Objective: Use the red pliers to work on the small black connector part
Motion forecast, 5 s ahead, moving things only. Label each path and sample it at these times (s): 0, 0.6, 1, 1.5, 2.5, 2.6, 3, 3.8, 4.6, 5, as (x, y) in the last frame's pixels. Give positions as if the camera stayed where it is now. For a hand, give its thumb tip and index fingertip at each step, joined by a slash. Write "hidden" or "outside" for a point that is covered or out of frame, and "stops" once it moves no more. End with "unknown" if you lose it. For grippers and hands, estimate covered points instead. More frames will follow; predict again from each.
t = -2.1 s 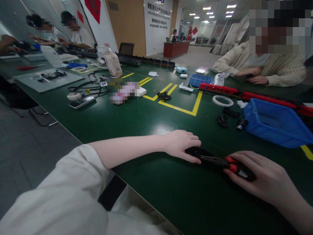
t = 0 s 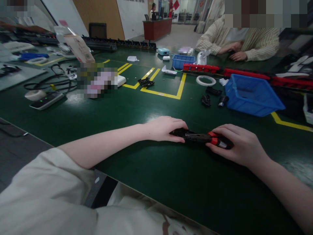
small black connector part: (180, 134) (180, 135) (180, 136) (180, 136) (180, 136) (180, 136) (180, 136) (185, 138) stops
left hand: (184, 142)/(186, 132) (186, 147)/(184, 134) (187, 147)/(180, 135) (187, 146)/(180, 135) (186, 147)/(179, 136) (187, 147)/(180, 136) (188, 148)/(180, 136) (192, 151)/(188, 139) (196, 150)/(198, 139) (197, 152)/(194, 140)
right hand: (209, 144)/(211, 136) (205, 145)/(209, 135) (205, 145)/(208, 135) (207, 145)/(210, 134) (207, 144)/(210, 135) (206, 144)/(209, 135) (207, 143)/(209, 132) (211, 142)/(213, 130) (226, 141)/(213, 131) (229, 136)/(213, 132)

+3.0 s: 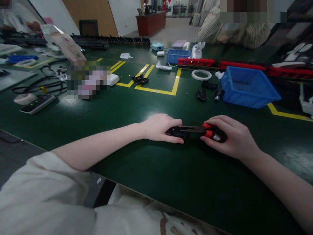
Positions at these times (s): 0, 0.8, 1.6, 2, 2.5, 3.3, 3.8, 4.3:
red and black needle-nose pliers: (204, 131) (209, 131) (207, 133) (207, 132) (211, 132) (207, 134) (206, 135) (203, 138)
small black connector part: (176, 133) (180, 135) (181, 134) (181, 135) (179, 132) (178, 135) (177, 139) (178, 143)
left hand: (184, 144)/(176, 132) (188, 147)/(184, 135) (191, 146)/(193, 135) (192, 148)/(190, 136) (191, 142)/(191, 131) (187, 150)/(198, 129) (182, 155)/(195, 132) (182, 164)/(191, 136)
right hand: (202, 138)/(204, 127) (206, 137)/(208, 125) (221, 136)/(208, 126) (224, 130)/(208, 127) (223, 130)/(213, 126) (215, 132)/(210, 128) (213, 133)/(208, 129) (201, 145)/(201, 128)

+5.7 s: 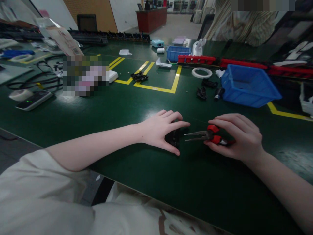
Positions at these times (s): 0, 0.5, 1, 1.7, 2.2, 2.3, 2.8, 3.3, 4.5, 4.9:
left hand: (179, 157)/(189, 124) (176, 145)/(180, 131) (183, 146)/(177, 131) stops
right hand: (205, 140)/(209, 124) (205, 139)/(209, 124) (203, 140)/(206, 126) (202, 141)/(205, 131) stops

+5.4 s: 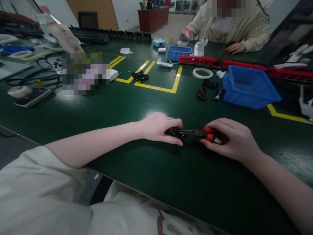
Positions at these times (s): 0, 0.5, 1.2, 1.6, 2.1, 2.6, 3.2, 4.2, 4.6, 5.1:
left hand: (182, 146)/(178, 131) (182, 146)/(178, 132) (182, 145)/(178, 131) (181, 146)/(179, 132) (181, 145)/(183, 132) (177, 138)/(189, 127) (180, 143)/(188, 125) (180, 147)/(192, 129) (180, 147)/(190, 125) (179, 154)/(180, 129)

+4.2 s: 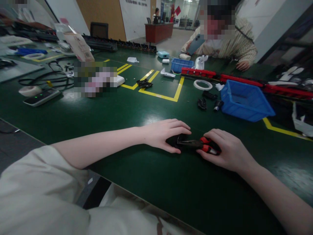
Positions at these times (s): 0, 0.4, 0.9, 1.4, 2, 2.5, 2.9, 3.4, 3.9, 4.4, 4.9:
red and black needle-nose pliers: (202, 144) (201, 143) (201, 146) (210, 144) (214, 144) (215, 141) (211, 144) (211, 146) (211, 142) (213, 136) (214, 135)
small black connector part: (175, 140) (175, 138) (173, 140) (176, 139) (178, 144) (192, 147) (191, 150) (190, 148) (190, 141) (191, 134) (191, 134)
left hand: (180, 154)/(192, 137) (181, 154)/(190, 133) (179, 161)/(180, 136) (182, 156)/(183, 133) (182, 155)/(178, 141) (203, 163)/(190, 145) (192, 154)/(188, 148) (190, 151)/(190, 147) (191, 144)/(190, 139) (199, 143)/(196, 135) (199, 144)/(197, 134)
right hand: (200, 151)/(204, 142) (201, 149)/(203, 141) (204, 147)/(203, 141) (211, 140)/(205, 134) (215, 138)/(207, 134) (212, 137)/(212, 136) (212, 140)/(210, 139) (211, 142)/(211, 143) (212, 141)/(213, 142) (216, 138)/(216, 139) (216, 137)/(215, 138)

